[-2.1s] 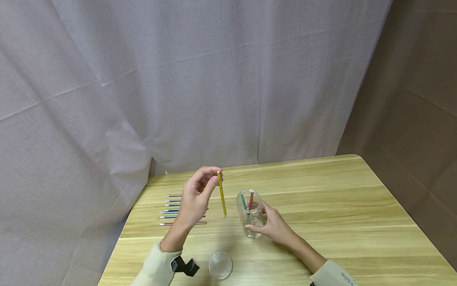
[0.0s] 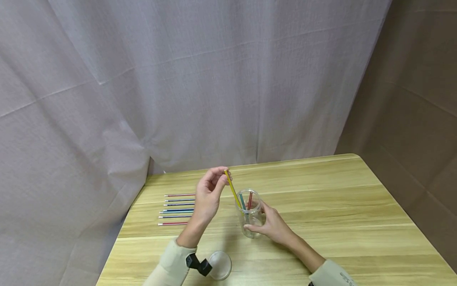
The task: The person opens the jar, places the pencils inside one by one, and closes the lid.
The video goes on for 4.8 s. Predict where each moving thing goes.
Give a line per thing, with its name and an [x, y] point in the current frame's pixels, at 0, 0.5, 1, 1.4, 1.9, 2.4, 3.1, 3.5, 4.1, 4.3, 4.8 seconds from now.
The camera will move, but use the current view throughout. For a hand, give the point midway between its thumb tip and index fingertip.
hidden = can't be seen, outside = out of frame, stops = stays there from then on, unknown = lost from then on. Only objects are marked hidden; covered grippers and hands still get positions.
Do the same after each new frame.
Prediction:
yellow pencil: [234, 192] [237, 199] [239, 200] [240, 201] [242, 202] [243, 210] stops
left hand: [235, 173] [239, 178] [240, 180] [242, 182] [245, 182] [244, 181] [228, 180] [216, 193] [208, 213] [208, 216] [209, 220]

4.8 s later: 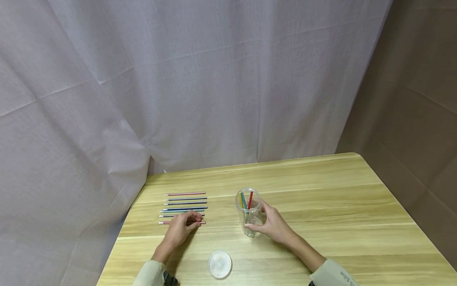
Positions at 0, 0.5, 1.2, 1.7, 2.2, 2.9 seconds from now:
red striped pencil: [182, 223] [185, 225] [195, 224] [201, 220] [214, 215] [221, 202]
left hand: [210, 219] [212, 220] [220, 216] [222, 208] [223, 198] [223, 184]

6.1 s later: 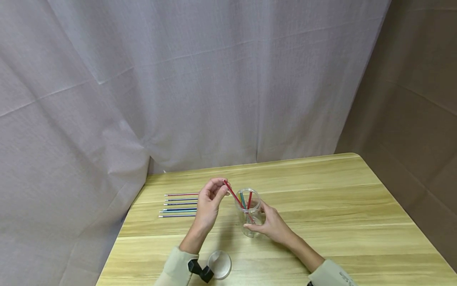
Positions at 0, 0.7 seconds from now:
red striped pencil: [239, 201] [247, 213]

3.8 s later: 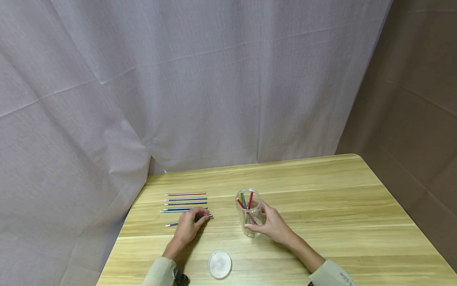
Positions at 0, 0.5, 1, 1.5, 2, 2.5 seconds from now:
dark blue striped pencil: [190, 222] [199, 214] [208, 213] [217, 206] [221, 197] [219, 187]
left hand: [217, 213] [221, 205] [222, 197] [223, 189] [223, 180] [218, 168]

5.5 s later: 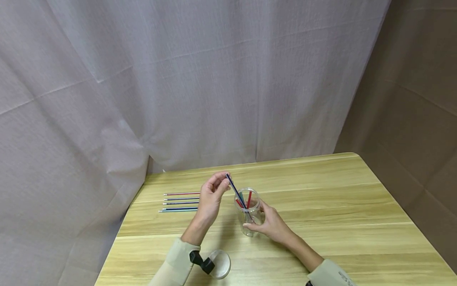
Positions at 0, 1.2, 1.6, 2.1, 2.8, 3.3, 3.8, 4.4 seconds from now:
dark blue striped pencil: [239, 197] [248, 207] [248, 207] [247, 207] [247, 207] [246, 207] [247, 210] [248, 211]
left hand: [237, 176] [236, 178] [247, 186] [246, 189] [244, 190] [245, 190] [244, 193] [227, 186]

